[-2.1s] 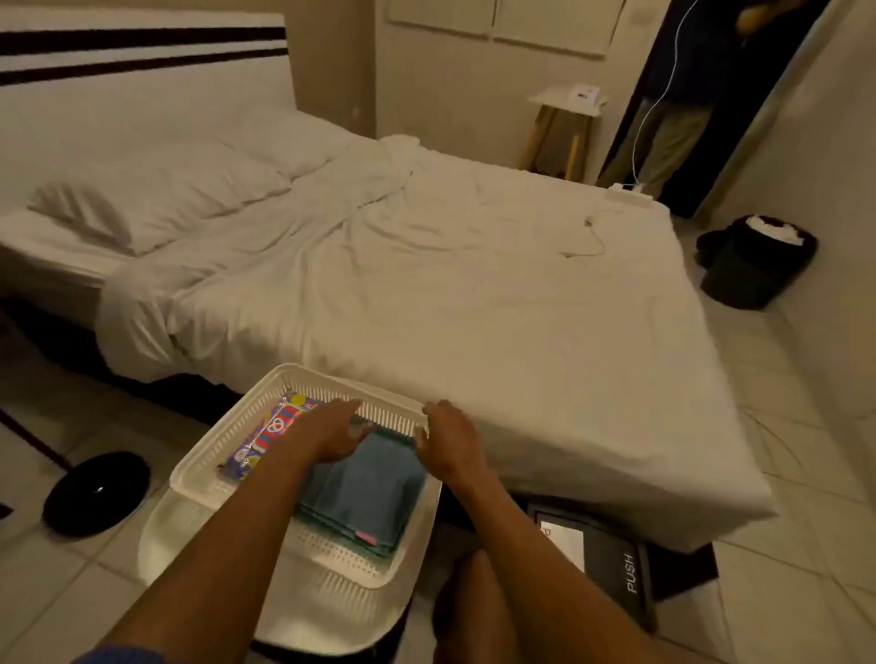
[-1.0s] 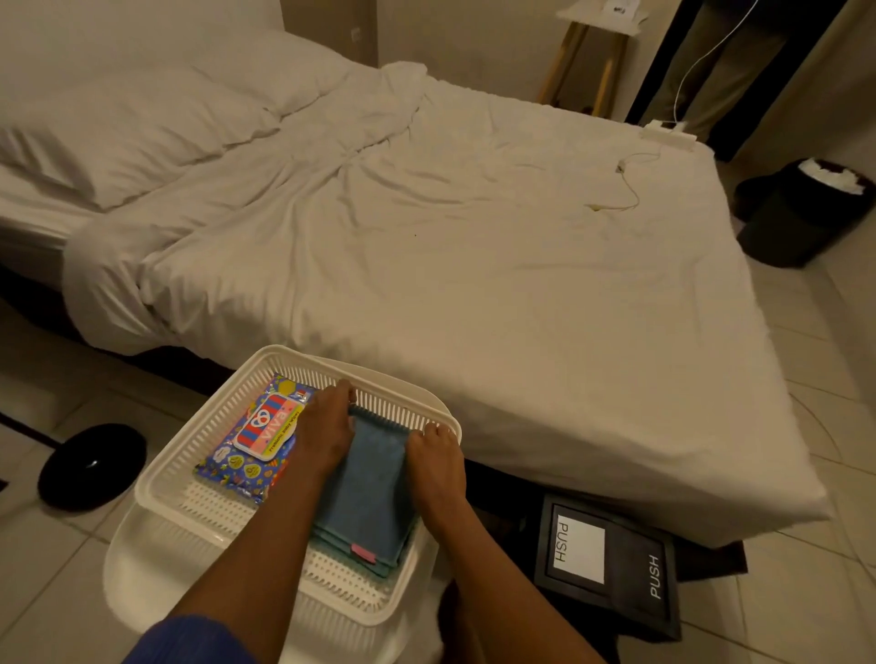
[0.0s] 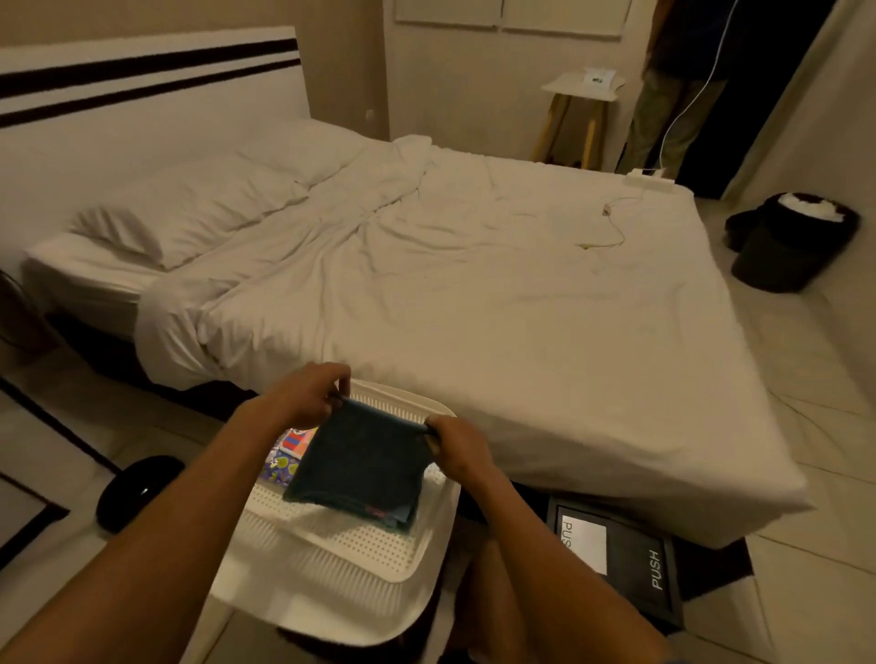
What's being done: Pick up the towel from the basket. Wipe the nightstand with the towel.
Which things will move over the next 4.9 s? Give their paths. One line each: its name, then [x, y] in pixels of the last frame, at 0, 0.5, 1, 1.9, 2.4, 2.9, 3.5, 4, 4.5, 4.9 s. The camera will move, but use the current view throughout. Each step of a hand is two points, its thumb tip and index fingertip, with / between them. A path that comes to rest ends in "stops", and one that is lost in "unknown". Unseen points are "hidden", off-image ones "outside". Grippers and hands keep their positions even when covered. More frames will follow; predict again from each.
folded blue towel: [361, 463] [524, 427] [697, 572] [644, 593] [632, 585] [637, 579] [642, 584] [643, 578] [647, 592] [651, 582]
left hand: [333, 406]/[342, 398] [460, 353]/[467, 345] [617, 495]/[624, 491] [602, 526]/[604, 520] [596, 514]/[593, 491] [580, 534]/[573, 502] [591, 537]/[585, 501] stops
right hand: [426, 436]/[428, 443] [590, 389]/[581, 390] [767, 542]/[748, 533] [695, 572]/[688, 567] [677, 557]/[677, 545] [606, 553]/[621, 521] [602, 553]/[626, 524] [606, 543]/[625, 513] [611, 567]/[632, 537] [621, 549]/[641, 524]

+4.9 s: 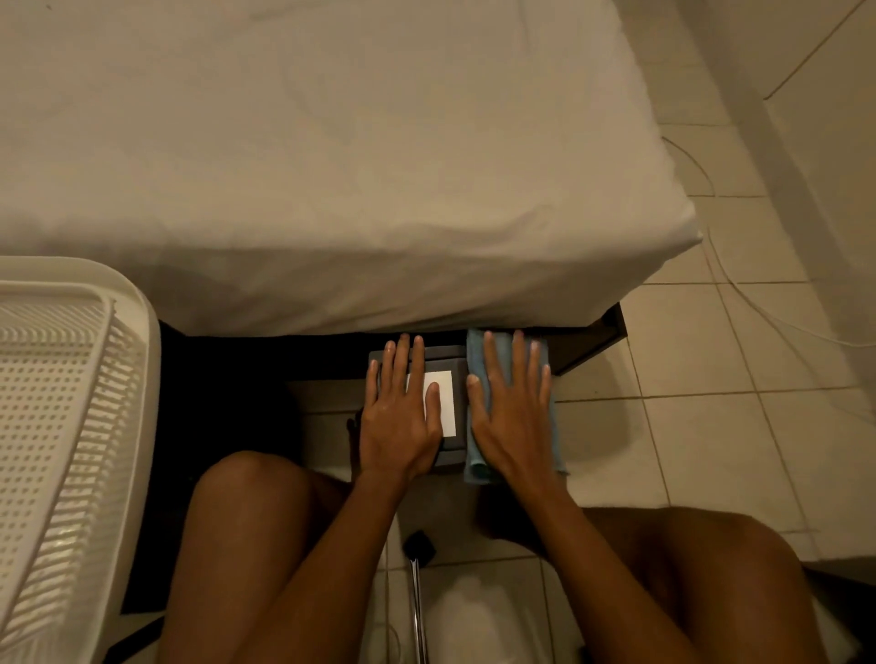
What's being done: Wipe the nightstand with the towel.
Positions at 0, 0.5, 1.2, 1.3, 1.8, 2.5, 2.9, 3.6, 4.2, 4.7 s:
folded blue towel: [513, 407] [505, 427] [503, 411] [504, 422] [502, 412] [507, 405] [512, 405] [506, 404] [510, 418] [516, 401]
right hand: [473, 379]/[496, 336] [465, 411]/[477, 366] [458, 389]/[474, 344] [457, 412]/[471, 366] [457, 386]/[471, 340] [472, 371]/[485, 330] [478, 387]/[495, 347] [462, 389]/[476, 344] [468, 416]/[478, 366] [486, 389]/[498, 340]

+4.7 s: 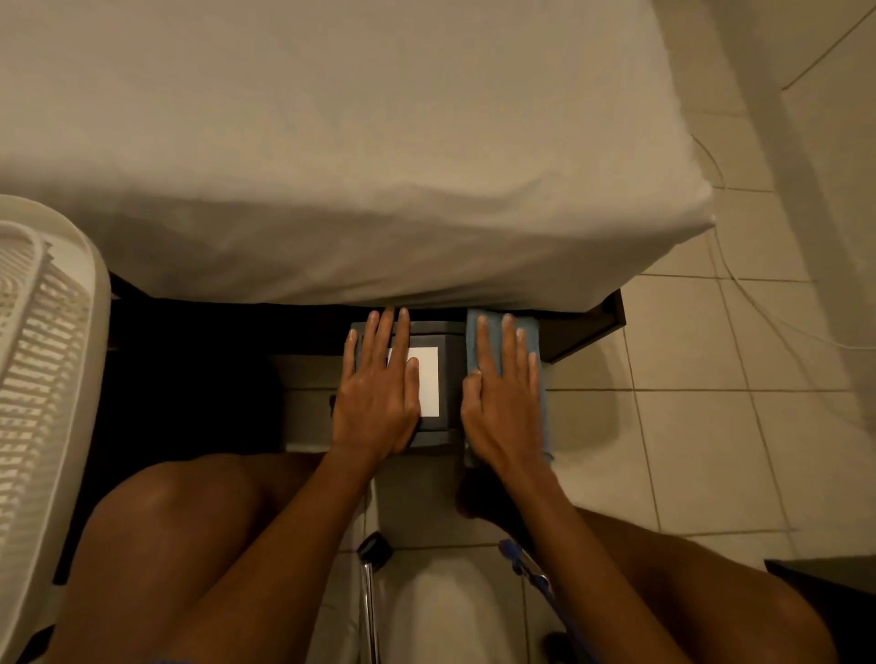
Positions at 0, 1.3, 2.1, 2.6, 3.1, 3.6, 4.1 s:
folded blue towel: [505, 386] [518, 394] [522, 391] [525, 425] [514, 435] [505, 432] [497, 416]
right hand: [475, 371]/[491, 320] [510, 383]/[529, 342] [506, 368]/[532, 330] [508, 424]/[528, 383] [484, 448]/[506, 407] [477, 441]/[482, 395] [454, 411]/[476, 361]

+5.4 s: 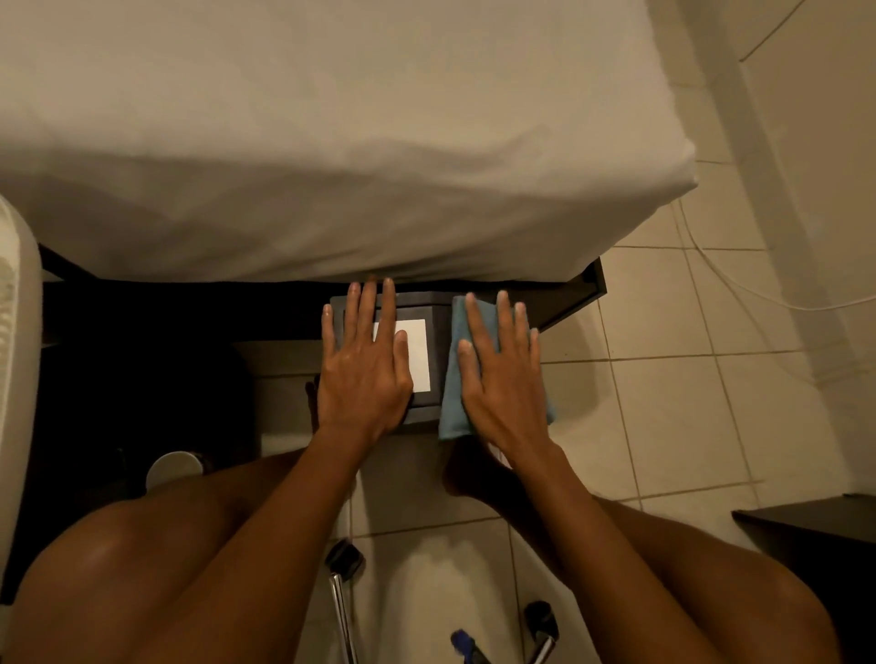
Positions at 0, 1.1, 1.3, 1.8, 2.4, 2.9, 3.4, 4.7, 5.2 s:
folded blue towel: [493, 370] [479, 373] [477, 368] [486, 359] [481, 358] [479, 361] [482, 349] [490, 350] [471, 355]
left hand: [397, 333]/[379, 283] [391, 333]/[380, 282] [390, 332]/[378, 282] [390, 330]/[378, 281] [394, 333]/[381, 282] [392, 332]/[379, 282] [391, 330]/[381, 281] [391, 330]/[382, 281] [358, 328]/[335, 284]
right hand: [465, 343]/[481, 296] [434, 362]/[444, 307] [427, 354]/[446, 301] [450, 317]/[462, 269] [436, 327]/[448, 277] [435, 331]/[452, 284] [448, 304]/[455, 263] [458, 321]/[488, 277] [417, 335]/[433, 279]

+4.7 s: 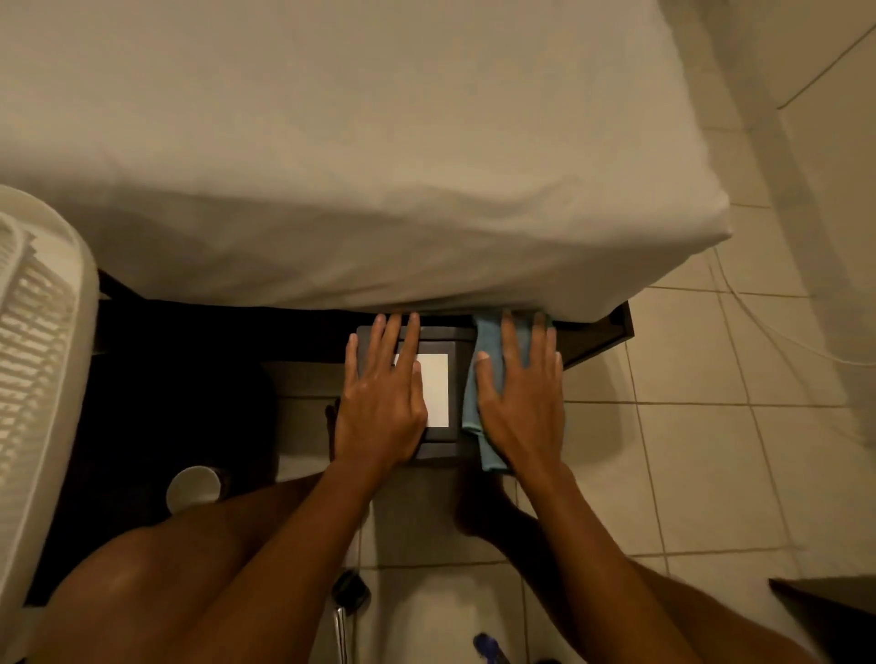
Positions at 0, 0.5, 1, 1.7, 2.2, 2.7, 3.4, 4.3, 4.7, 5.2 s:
folded blue towel: [511, 390] [490, 395] [464, 382] [472, 378] [481, 417] [467, 408] [481, 413] [504, 398] stops
left hand: [413, 364]/[407, 316] [381, 360]/[362, 316] [369, 361]/[355, 314] [367, 359]/[352, 315] [362, 356]/[352, 316] [362, 356]/[353, 316] [360, 352]/[351, 313] [384, 360]/[368, 315] [427, 374]/[417, 321] [432, 377]/[419, 321]
right hand: [480, 359]/[512, 316] [437, 371]/[457, 317] [394, 367]/[393, 317] [410, 353]/[416, 302] [429, 426]/[448, 371] [403, 416]/[420, 365] [415, 380]/[449, 325] [478, 371]/[507, 324] [459, 358]/[490, 313] [473, 348]/[497, 307]

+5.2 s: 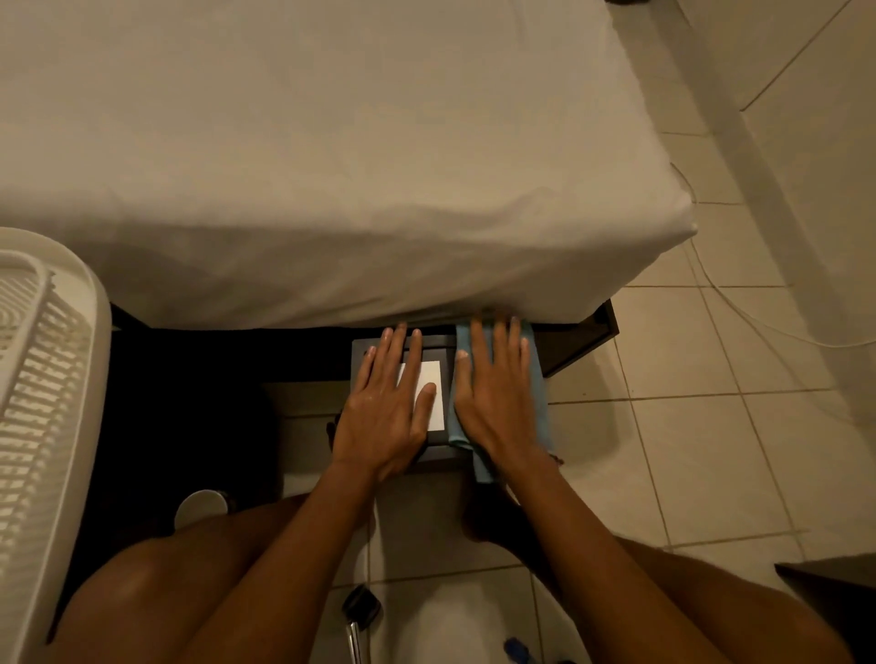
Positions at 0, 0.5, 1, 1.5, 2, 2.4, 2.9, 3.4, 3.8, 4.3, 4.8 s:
folded blue towel: [500, 398] [497, 401] [500, 416] [503, 407] [508, 406] [506, 430] [496, 408] [499, 410] [504, 415] [508, 425] [507, 411]
right hand: [465, 353]/[485, 314] [457, 356]/[471, 317] [459, 399]/[470, 345] [473, 397]/[476, 346] [483, 388]/[492, 336] [456, 432]/[454, 380] [452, 381]/[463, 330] [459, 381]/[474, 333] [471, 390]/[490, 341] [488, 415]/[514, 367] [494, 387]/[518, 342]

